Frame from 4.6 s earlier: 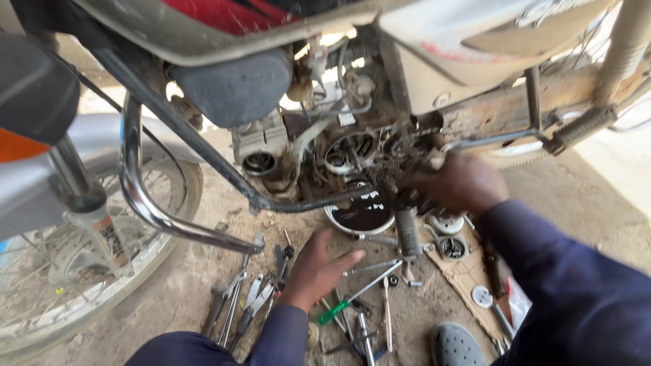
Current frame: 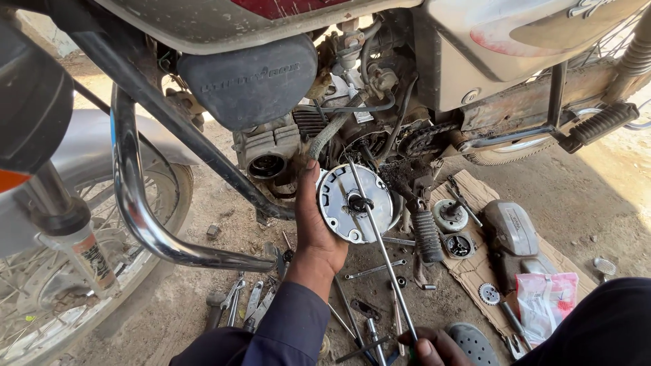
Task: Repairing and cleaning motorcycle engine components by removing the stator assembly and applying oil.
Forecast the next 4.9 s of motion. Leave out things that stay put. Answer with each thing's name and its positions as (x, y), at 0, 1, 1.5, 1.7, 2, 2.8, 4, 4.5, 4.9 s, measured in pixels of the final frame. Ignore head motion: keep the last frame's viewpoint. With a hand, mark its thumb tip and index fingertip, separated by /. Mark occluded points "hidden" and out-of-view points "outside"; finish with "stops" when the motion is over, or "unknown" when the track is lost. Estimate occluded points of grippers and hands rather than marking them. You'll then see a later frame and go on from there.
round metal stator plate with coils: (354, 203) (344, 205) (344, 202) (346, 198) (350, 196) (374, 208) (377, 216) (380, 215) (382, 220)
long green-handled screwdriver: (389, 266) hidden hidden hidden hidden (492, 144) (515, 136) (530, 116) (523, 113)
left hand: (309, 167)/(340, 164) (310, 168)/(329, 162) (350, 176)/(357, 172) (347, 173)/(358, 173) (347, 174)/(359, 171) (396, 235)/(373, 179) (398, 234)/(378, 182) (394, 236)/(378, 180) (396, 240)/(379, 184)

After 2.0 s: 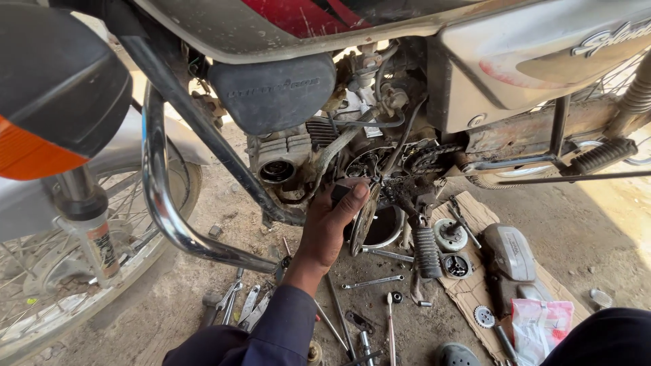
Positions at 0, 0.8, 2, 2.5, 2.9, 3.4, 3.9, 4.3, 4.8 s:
round metal stator plate with coils: (360, 211) (384, 226) (386, 235) (389, 234) (391, 238) (391, 237) (390, 236) (384, 232) (384, 232)
long green-handled screwdriver: hidden (509, 174) (533, 169) (549, 151) (542, 147) (534, 154) (531, 159) (526, 164) (522, 153)
left hand: (359, 190)/(370, 187) (405, 256)/(385, 196) (406, 255)/(389, 200) (402, 256)/(390, 199) (403, 260)/(390, 203) (404, 259)/(391, 202) (400, 257)/(389, 203) (394, 250)/(382, 200) (394, 250)/(383, 200)

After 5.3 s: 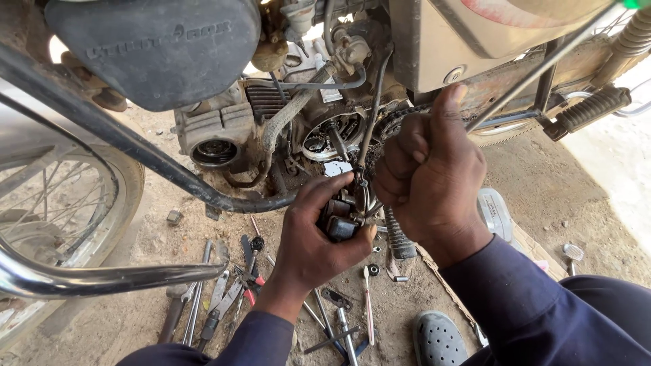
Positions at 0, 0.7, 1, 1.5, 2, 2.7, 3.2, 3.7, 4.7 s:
long green-handled screwdriver: (514, 94) (524, 97) (525, 98) (527, 85) (526, 87) (514, 112) (520, 112) (523, 109) (508, 116)
right hand: (469, 83)/(430, 153) (487, 82)/(434, 150) (483, 82)/(432, 147) (505, 64)/(444, 132) (483, 73)/(437, 138) (488, 79)/(441, 142) (491, 83)/(441, 148) (503, 74)/(453, 150) (474, 94)/(431, 161)

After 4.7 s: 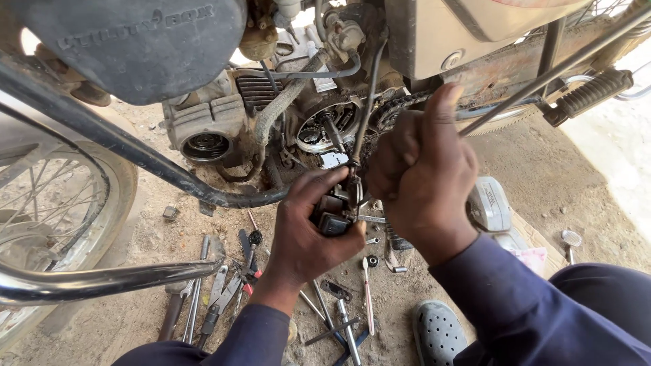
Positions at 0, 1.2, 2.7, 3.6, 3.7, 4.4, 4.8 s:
round metal stator plate with coils: (343, 207) (345, 212) (326, 203) (323, 210) (316, 216) (323, 204) (320, 200)
long green-handled screwdriver: (509, 104) (453, 97) (456, 93) (384, 185) (378, 189) (382, 197) (382, 197)
left hand: (355, 227)/(348, 169) (360, 229)/(353, 173) (324, 231)/(338, 165) (332, 240)/(338, 171) (331, 238)/(337, 170) (345, 240)/(339, 169) (345, 239)/(339, 167)
right hand: (472, 81)/(428, 153) (429, 78)/(405, 154) (400, 103)/(376, 137) (356, 206)/(348, 182) (354, 207)/(349, 184) (356, 220)/(341, 195) (357, 220)/(342, 199)

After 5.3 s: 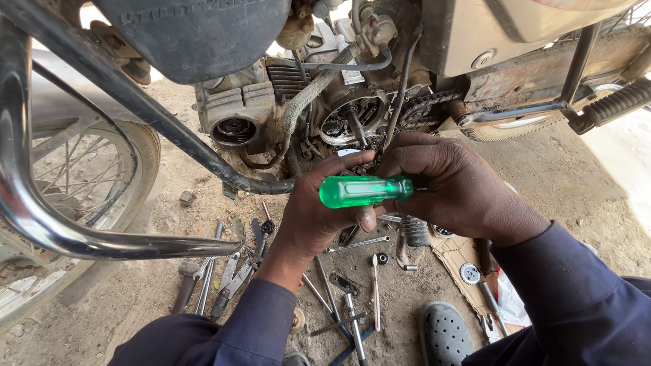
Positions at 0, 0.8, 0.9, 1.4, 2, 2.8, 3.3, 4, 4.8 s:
round metal stator plate with coils: (356, 208) (365, 192) (367, 195) (372, 201) (369, 211) (364, 200) (365, 202) (343, 201) (314, 191)
long green-handled screwdriver: (412, 189) (423, 156) (424, 158) (425, 167) (429, 180) (430, 195) (421, 201) (411, 250) (481, 268)
left hand: (374, 224)/(372, 157) (364, 222)/(374, 162) (367, 227)/(378, 162) (393, 252)/(392, 156) (396, 253)/(387, 173) (387, 243)/(381, 173) (388, 242)/(384, 174) (301, 161)/(345, 150) (265, 144)/(305, 136)
right hand: (383, 214)/(380, 190) (396, 184)/(404, 164) (397, 184)/(404, 164) (400, 192)/(398, 173) (401, 204)/(396, 190) (402, 231)/(387, 200) (401, 221)/(389, 206) (385, 282)/(381, 263) (453, 331)/(447, 319)

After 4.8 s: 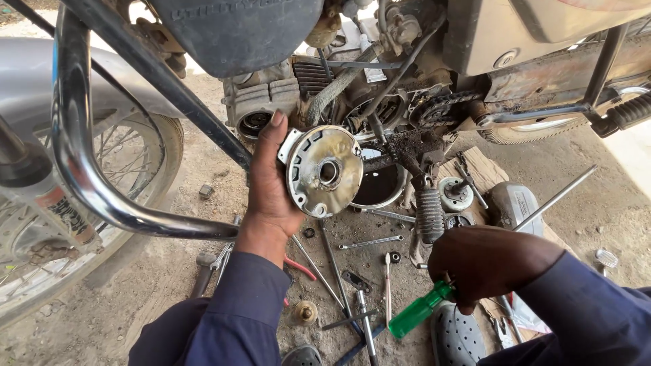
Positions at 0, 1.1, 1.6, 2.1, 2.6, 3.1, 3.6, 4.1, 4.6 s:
round metal stator plate with coils: (324, 171) (323, 176) (326, 155) (345, 170) (342, 154) (358, 143) (358, 144) (363, 154) (360, 151)
long green-handled screwdriver: (488, 254) (385, 347) (424, 304) stops
dirty plastic squeeze bottle: (305, 311) (305, 311) (347, 271) (414, 206) (545, 81) (484, 93) (482, 91) (462, 108) (459, 120)
left hand: (280, 121)/(316, 120) (276, 130)/(299, 104) (303, 106)/(330, 116) (319, 120)/(351, 131) (313, 101)/(341, 112) (370, 162)/(359, 128) (382, 182)/(356, 123) (392, 194)/(345, 108) (391, 197)/(342, 110)
right hand: (459, 313)/(453, 302) (331, 337)/(342, 311) (269, 334)/(294, 304) (379, 313)/(397, 309) (575, 102)/(530, 100) (456, 138)/(478, 81) (450, 129)/(481, 77) (433, 148)/(457, 93) (441, 156)/(456, 100)

